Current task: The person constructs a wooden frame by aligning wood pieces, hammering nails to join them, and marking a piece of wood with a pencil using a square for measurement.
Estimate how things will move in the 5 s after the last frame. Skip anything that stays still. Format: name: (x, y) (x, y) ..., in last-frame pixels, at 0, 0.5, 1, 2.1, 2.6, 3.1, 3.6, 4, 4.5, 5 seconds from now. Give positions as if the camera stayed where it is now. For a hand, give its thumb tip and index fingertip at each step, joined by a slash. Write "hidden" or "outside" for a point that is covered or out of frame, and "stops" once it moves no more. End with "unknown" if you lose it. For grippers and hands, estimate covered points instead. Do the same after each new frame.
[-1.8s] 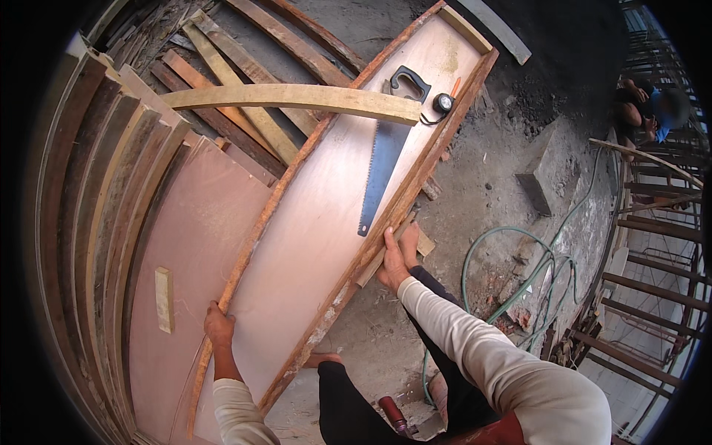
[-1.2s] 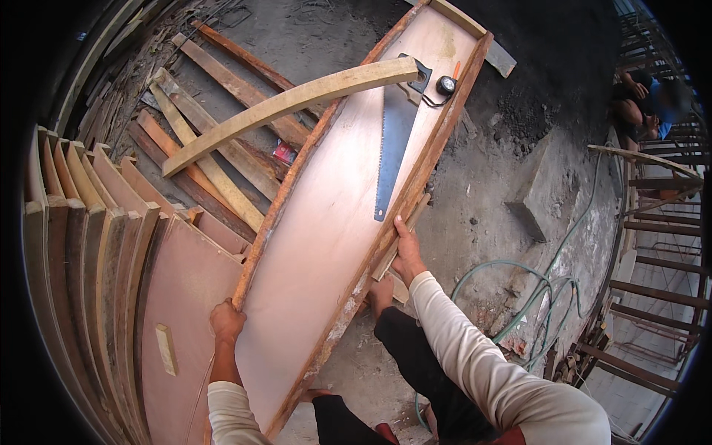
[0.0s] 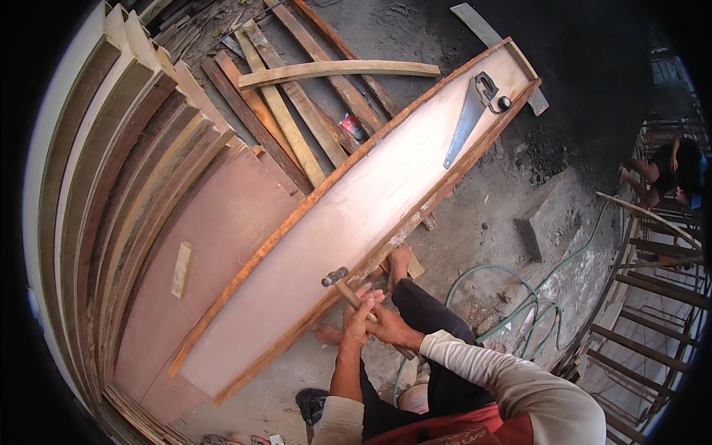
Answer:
long pale wooden plank: (339, 68) (339, 68) (339, 68) (339, 68) (339, 68) (339, 68) (339, 68) (333, 65) (325, 63) (309, 107)
hand saw: (469, 117) (469, 117) (469, 117) (469, 117) (458, 98) (349, 217) (329, 246) stops
hammer with wooden handle: (362, 307) (277, 375) (417, 227) (470, 274) (474, 285) (431, 299) (372, 259) (375, 262) (375, 257) (374, 249)
black tape measure: (504, 103) (504, 103) (497, 98) (491, 237) (493, 261) (434, 289) (381, 240) (384, 231) stops
orange pencil: (501, 94) (501, 94) (501, 94) (492, 78) (479, 103) (401, 198) (390, 108) (385, 85) (380, 64) (358, 88)
left hand: (365, 300)/(361, 287) (291, 369)/(292, 376) (426, 213)/(418, 215) (464, 266)/(460, 258) (477, 282)/(473, 270) (424, 293)/(412, 283) (372, 240)/(354, 250) (382, 239)/(360, 255) (386, 234)/(364, 249) (385, 229)/(365, 242)
right hand: (362, 319)/(363, 304) (496, 178)/(498, 168) (490, 111)/(492, 96) (491, 87)/(491, 88) (479, 109)/(477, 103) (396, 209)/(391, 200) (379, 114)/(378, 107) (377, 73)/(370, 53) (381, 74)/(376, 62) (364, 101)/(350, 81)

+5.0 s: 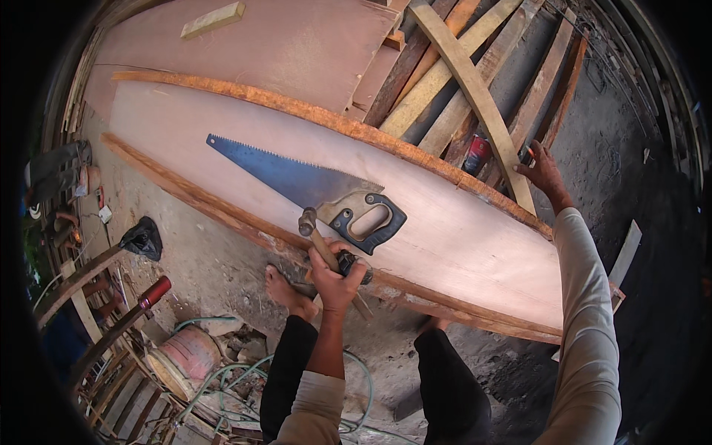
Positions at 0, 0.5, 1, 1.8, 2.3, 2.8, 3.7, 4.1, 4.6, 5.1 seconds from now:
long plywood panel with wooden frame: (367, 206) (367, 206) (367, 206) (367, 206) (367, 206) (367, 206) (367, 206) (367, 206) (367, 206) (270, 154)
long pale wooden plank: (481, 98) (522, 81) (369, 21) (259, 113) (269, 114) (260, 128) (277, 124) (269, 129) (262, 124) (266, 112)
hammer with wooden handle: (328, 256) (326, 259) (334, 255) (164, 357) (145, 274) (164, 149) (171, 140) stops
black tape measure: (355, 268) (351, 269) (353, 269) (163, 357) (145, 281) (168, 142) (173, 120) stops
orange pencil: (530, 152) (532, 165) (534, 187) hidden hidden hidden hidden hidden hidden (261, 214)
left hand: (359, 264)/(331, 242) (361, 263)/(333, 245) (365, 254)/(339, 241) (168, 346)/(162, 341) (152, 267)/(150, 266) (175, 126)/(171, 134) (142, 172)/(148, 164) (139, 175)/(143, 164) (145, 169)/(142, 156) (146, 168)/(138, 155)
right hand: (516, 166)/(532, 139) (537, 146)/(552, 130) (510, 198)/(525, 156) (274, 163)/(288, 137) (292, 166)/(299, 143) (288, 184)/(293, 159) (309, 203)/(314, 173) (298, 212)/(302, 178) (275, 177)/(282, 149) (254, 209)/(264, 212)

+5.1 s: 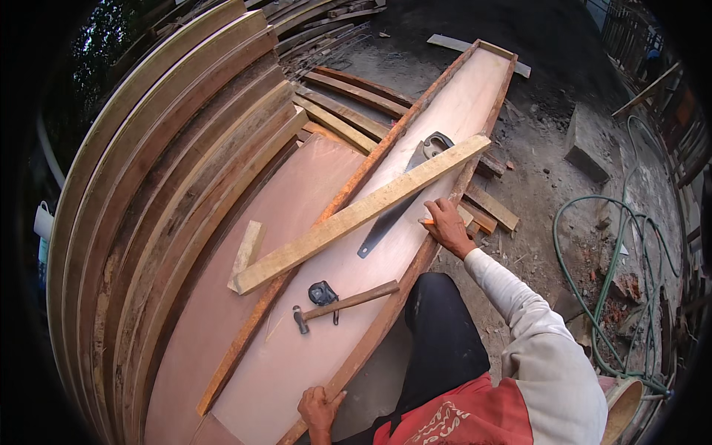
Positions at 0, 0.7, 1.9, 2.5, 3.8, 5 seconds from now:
long plywood panel with wooden frame: (384, 222) (353, 267) (362, 225) stops
orange pencil: (428, 221) (334, 355) (331, 351) (329, 348) (333, 346) (359, 208)
short pale wooden block: (247, 251) (247, 251) (201, 417) (226, 424) (232, 423) (294, 343)
left hand: (345, 396)/(325, 399) (338, 383)/(322, 384) (211, 421)/(212, 416) (239, 427)/(235, 427) (242, 426)/(240, 426) (294, 360)/(288, 350)
right hand: (423, 223)/(426, 203) (335, 347)/(328, 343) (333, 354)/(327, 346) (330, 352)/(328, 344) (333, 349)/(333, 341) (351, 212)/(343, 197)

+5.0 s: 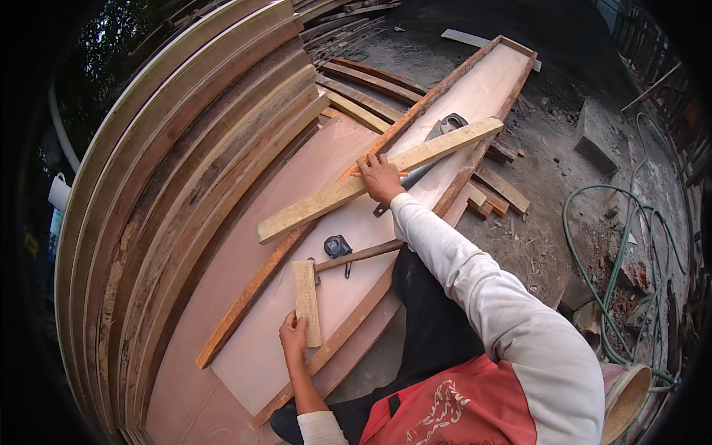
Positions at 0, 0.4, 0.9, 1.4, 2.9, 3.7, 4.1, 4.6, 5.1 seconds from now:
long pale wooden plank: (384, 175) (371, 179) (279, 272) (236, 348) (267, 444) (275, 437) stops
orange pencil: (378, 175) (377, 178) (291, 284) (264, 339) (337, 343) (347, 340) (345, 341) (342, 350) (340, 352)
short pale wooden block: (307, 303) (293, 291) (291, 306) stops
left hand: (306, 317)/(301, 309) (308, 311)/(286, 294) (278, 328)/(244, 302) outside/(284, 431) outside outside stops
right hand: (371, 178)/(364, 164) (361, 182)/(357, 176) (282, 295)/(258, 285) (250, 360)/(243, 343) (327, 357)/(328, 351) (338, 353)/(339, 348) (338, 356)/(338, 350) (336, 363)/(334, 357) (334, 365)/(334, 361)

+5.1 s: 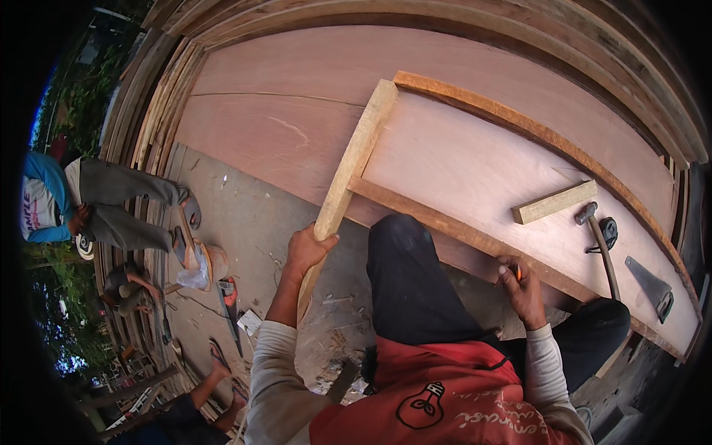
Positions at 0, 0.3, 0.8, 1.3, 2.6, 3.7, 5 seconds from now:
long pale wooden plank: (336, 204) (337, 201) (338, 197) stops
orange pencil: (518, 273) (515, 271) (499, 208) (412, 140) (422, 141) (406, 130) (378, 172)
right hand: (502, 269)/(499, 263) (502, 270)/(504, 252) (515, 196)/(496, 200) (419, 139)/(411, 138) (416, 144)/(417, 139) (412, 147)/(413, 141) (394, 178)/(389, 175)

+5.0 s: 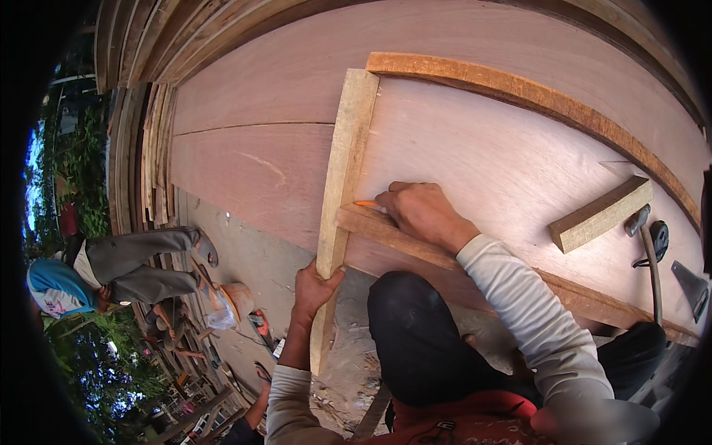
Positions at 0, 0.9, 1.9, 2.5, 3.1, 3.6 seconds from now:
long pale wooden plank: (335, 222) (328, 222) (559, 136) (515, 146) (487, 151) (453, 108)
hand saw: (692, 287) (692, 287) (692, 287) (682, 261) (694, 276) hidden
orange pencil: (370, 205) (416, 142) (587, 264) stops
left hand: (343, 269)/(334, 259) (340, 265)/(330, 255) (499, 180)/(486, 171) (530, 171)/(503, 135) (524, 165)/(497, 125) (495, 127)/(467, 78)
right hand: (391, 210)/(385, 204) (437, 164)/(431, 148) (667, 334)/(676, 316) unknown

